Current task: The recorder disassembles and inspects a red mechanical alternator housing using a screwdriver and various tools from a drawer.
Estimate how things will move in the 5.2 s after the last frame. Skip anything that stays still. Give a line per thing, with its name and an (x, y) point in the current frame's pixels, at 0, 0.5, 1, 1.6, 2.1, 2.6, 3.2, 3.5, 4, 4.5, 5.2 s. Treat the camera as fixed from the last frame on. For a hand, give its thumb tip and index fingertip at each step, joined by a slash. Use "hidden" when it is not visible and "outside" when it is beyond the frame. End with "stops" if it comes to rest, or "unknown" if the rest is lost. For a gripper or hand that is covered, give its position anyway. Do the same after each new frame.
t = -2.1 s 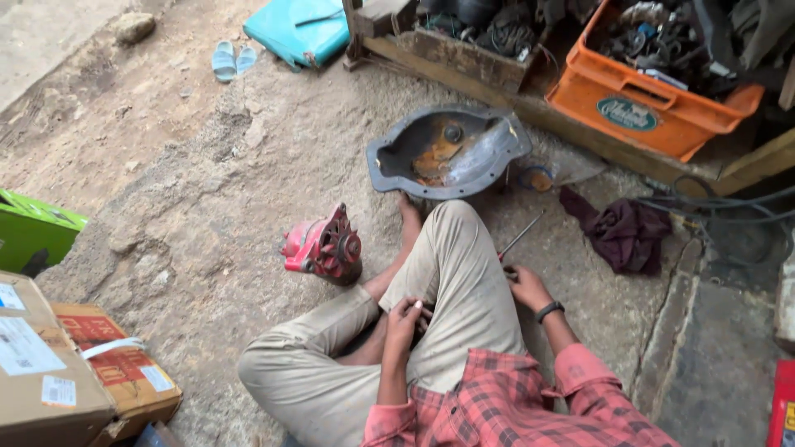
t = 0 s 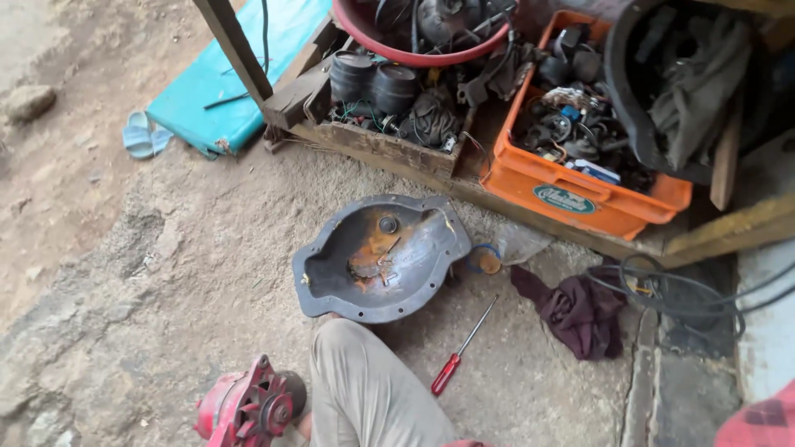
red alternator: (248, 409) (248, 409) (248, 409) (244, 399) (245, 396) (249, 392) (249, 395) (252, 393) (255, 393) (253, 394) (247, 395)
metal T-handle socket wrench: hidden hidden hidden (362, 375) (342, 365) (344, 354) (359, 356) (346, 356) (342, 361) (352, 371) (367, 382)

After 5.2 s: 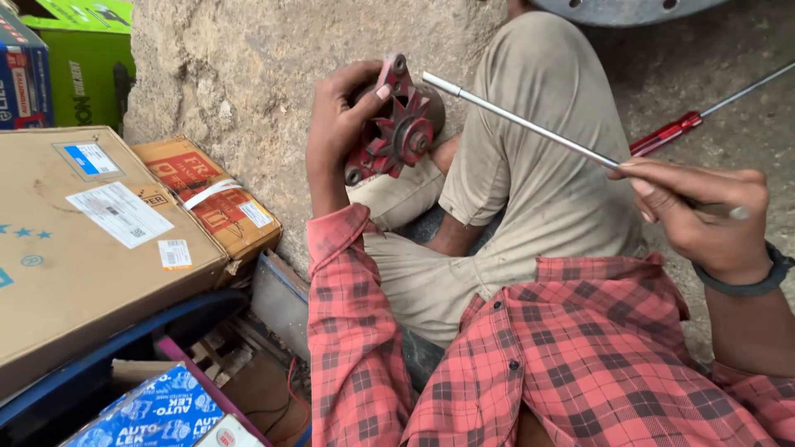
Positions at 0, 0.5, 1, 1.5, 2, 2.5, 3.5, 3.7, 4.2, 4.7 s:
red alternator: (391, 128) (403, 121) (402, 120) (401, 110) (403, 98) (398, 103) (391, 112) (389, 120) (399, 97) (394, 99)
red-handled screwdriver: (708, 113) (708, 113) (708, 113) (708, 113) (708, 113) (708, 113) (708, 113) (708, 113) (708, 113) (729, 75)
metal T-handle socket wrench: (565, 142) (554, 139) (545, 134) (544, 152) (538, 162) (564, 107) (653, 102) outside (782, 97) (782, 97)
left hand: (383, 90)/(385, 65) (403, 112)/(401, 63) (405, 114)/(403, 71) (398, 115)/(401, 67) (399, 103)/(396, 51) (391, 99)/(391, 56) (389, 115)/(392, 70) (385, 121)/(393, 80) (410, 88)/(386, 45) (375, 55)/(385, 45)
right hand: (639, 176)/(625, 164) (614, 166)/(601, 153) (636, 183)/(595, 156) (626, 183)/(608, 151) (624, 178)/(617, 160) (646, 66)/(632, 74) (751, 149)/(755, 141) (791, 234)/(794, 237) (642, 176)/(664, 135) (676, 102)/(691, 120)

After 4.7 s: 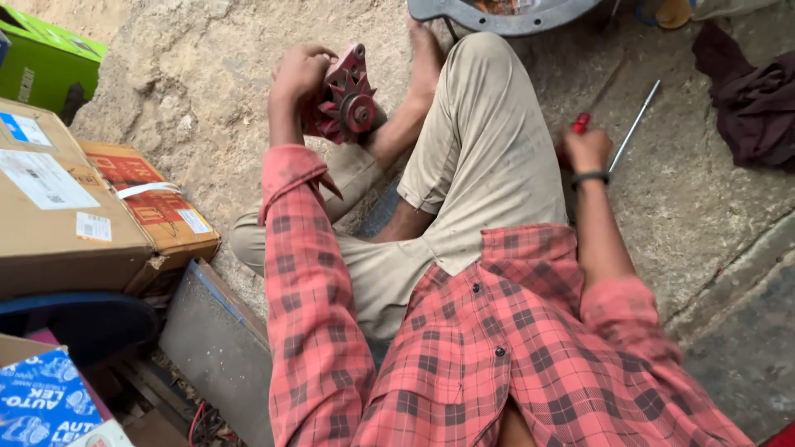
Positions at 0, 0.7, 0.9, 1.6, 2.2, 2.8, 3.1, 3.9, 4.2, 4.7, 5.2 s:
red alternator: (340, 102) (314, 94) (298, 88) (326, 101) (331, 104) (329, 97) (328, 95) (330, 93) (335, 101) (343, 106) (293, 69)
red-handled screwdriver: (594, 106) (437, 111) (441, 102) (395, 92) (420, 76) (407, 105) (392, 101) (425, 75) (422, 71) (408, 71) (455, 163)
left hand: (325, 61)/(334, 58) (305, 69)/(311, 59) (297, 75)/(304, 57) (328, 71)/(331, 75) (333, 72)/(333, 72) (328, 63)/(329, 62) (342, 57)/(336, 65) (351, 61)/(342, 83) (353, 60)/(349, 78) (352, 59)/(354, 73) (297, 100)/(310, 79)
right hand: (563, 128)/(577, 144) (488, 161)/(468, 121) (489, 138)/(467, 106) (445, 135)/(416, 102) (474, 93)/(440, 76) (442, 146)/(423, 118) (427, 152)/(409, 119) (449, 107)/(424, 91) (437, 98)/(418, 85) (471, 92)/(412, 77) (459, 191)/(454, 147)

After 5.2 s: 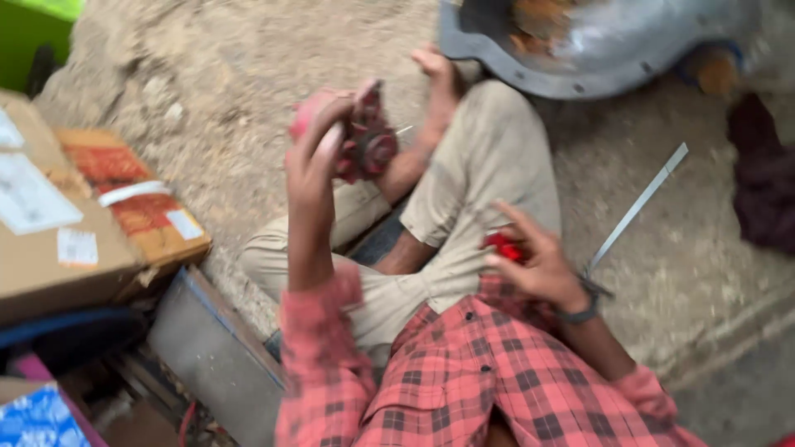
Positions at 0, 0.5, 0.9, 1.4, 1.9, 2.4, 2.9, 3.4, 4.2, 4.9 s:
red alternator: (348, 133) (496, 200) (496, 200) (496, 200) (496, 200) hidden hidden hidden hidden hidden
red-handled screwdriver: (497, 238) (386, 278) (379, 285) outside (416, 335) (407, 337) (396, 339) (384, 341) (466, 287) (506, 145)
left hand: (333, 132)/(351, 106) (329, 261)/(345, 212) (313, 248)/(330, 219) (278, 398)/(307, 379) (347, 321)/(382, 326) (292, 239)/(305, 243) (309, 297)/(302, 297) (363, 354)/(343, 356) (455, 289)/(454, 287) unknown
right hand: (489, 259)/(493, 208) (431, 327)/(421, 285) (422, 334)/(408, 296) (445, 433)/(416, 429) (431, 339)/(424, 316) (344, 210)/(347, 204) (418, 267)/(406, 258) (463, 314)/(418, 313) (521, 289)/(482, 271) (541, 182)/(533, 150)

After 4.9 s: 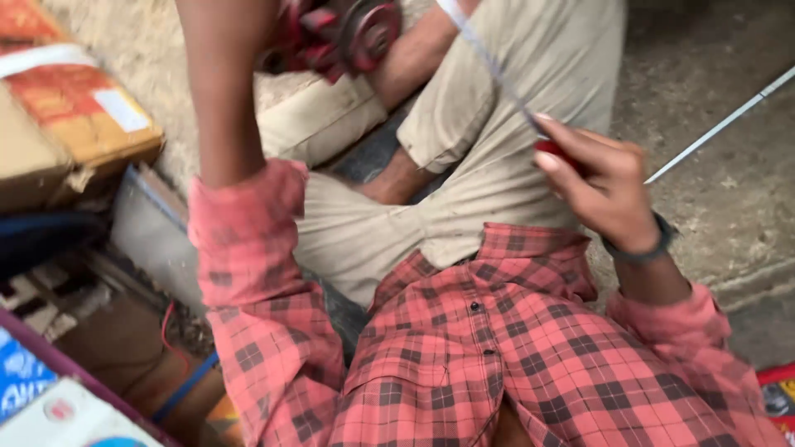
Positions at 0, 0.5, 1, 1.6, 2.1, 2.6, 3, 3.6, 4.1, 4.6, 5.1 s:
red alternator: hidden hidden (355, 31) outside outside outside (370, 5) (353, 28) outside (352, 1) (371, 30)
red-handled screwdriver: (515, 97) (484, 77) (523, 73) (547, 147) (558, 144) (568, 138) (577, 132) (594, 128) (601, 99) (627, 39) (575, 11)
right hand: (545, 151)/(545, 110) (533, 138)/(520, 100) (598, 107)/(557, 86) (604, 163)/(586, 161) (614, 177)/(603, 151) unknown

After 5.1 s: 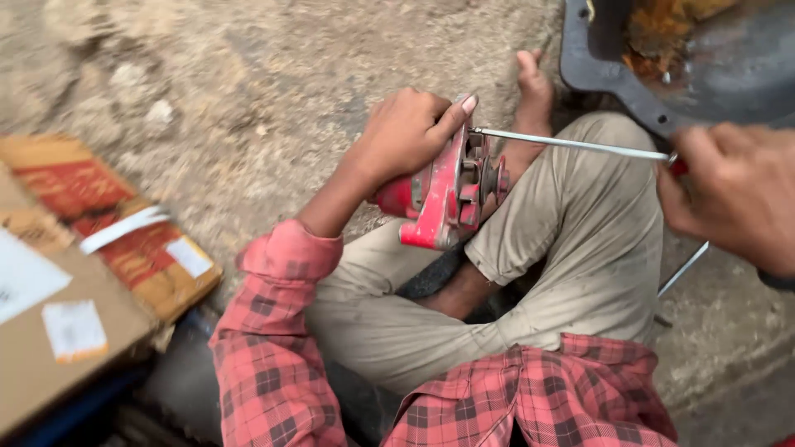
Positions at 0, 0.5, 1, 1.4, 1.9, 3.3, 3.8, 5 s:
red alternator: (441, 184) (428, 196) (417, 202) (407, 196) stops
red-handled screwdriver: (615, 150) (608, 195) (586, 270) (559, 275) (578, 266) (590, 311) (605, 319) (613, 334)
metal T-handle socket wrench: (683, 268) (683, 268) (683, 268) (683, 268) (683, 268) (767, 368) (660, 230) (640, 310)
left hand: (471, 106)/(442, 136) (451, 99)/(436, 138) (477, 142)/(449, 161) (503, 167)/(480, 154) (620, 341)/(643, 326) (632, 345)/(652, 336) (643, 354)/(666, 346) (626, 351)/(671, 355)
right hand: (663, 166)/(689, 156) (658, 223)/(635, 219) (630, 310)/(588, 283) (595, 305)/(588, 240) (674, 254)/(672, 226) (694, 337)/(704, 339) (631, 284)/(622, 289) (646, 383)/(629, 364)

